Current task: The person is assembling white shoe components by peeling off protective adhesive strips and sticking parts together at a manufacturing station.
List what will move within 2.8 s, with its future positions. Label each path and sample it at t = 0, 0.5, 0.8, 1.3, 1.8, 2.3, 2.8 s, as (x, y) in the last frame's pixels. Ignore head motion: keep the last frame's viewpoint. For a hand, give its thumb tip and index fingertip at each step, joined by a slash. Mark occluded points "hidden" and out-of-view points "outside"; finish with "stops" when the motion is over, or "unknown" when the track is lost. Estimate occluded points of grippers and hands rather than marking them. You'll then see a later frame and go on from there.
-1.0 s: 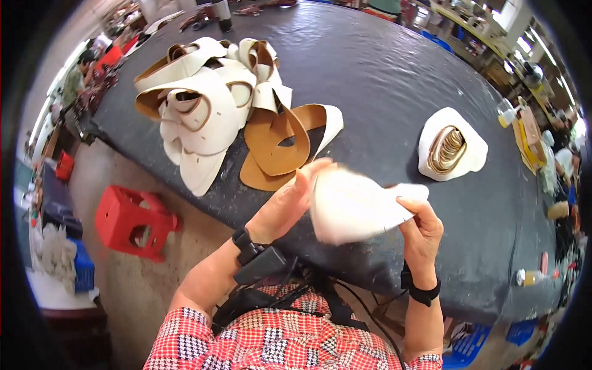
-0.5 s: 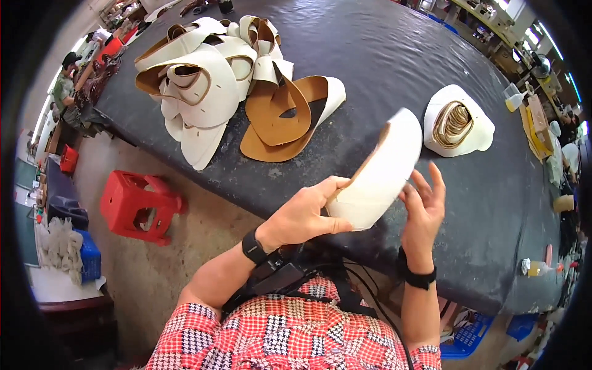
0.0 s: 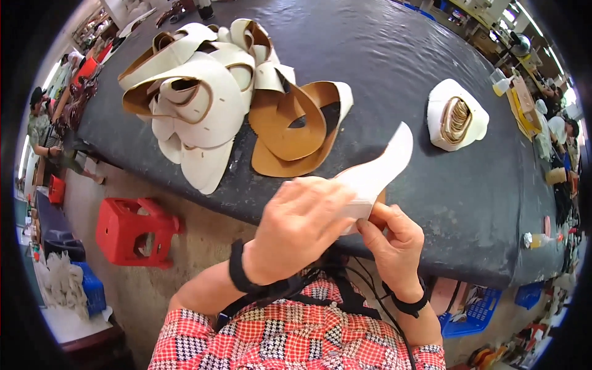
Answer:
white leather shoe upper: (372, 176) (353, 189) (370, 187) (401, 210) (400, 221) (370, 222) (340, 213)
thin white adhesive backing strip: hidden hidden (325, 188) (394, 204) (390, 204) (379, 199) (377, 219)
left hand: (343, 218)/(349, 192) (316, 217)/(323, 207) (284, 181)/(296, 184) (398, 227)/(401, 205) (400, 222)/(398, 190) (380, 240)/(381, 183) (341, 228)/(346, 206)
right hand: (361, 225)/(365, 210) (329, 230)/(330, 214) (390, 208)/(381, 192) (438, 204)/(423, 189) (420, 237)/(427, 227) (400, 230)/(406, 229) (408, 227)/(402, 229)

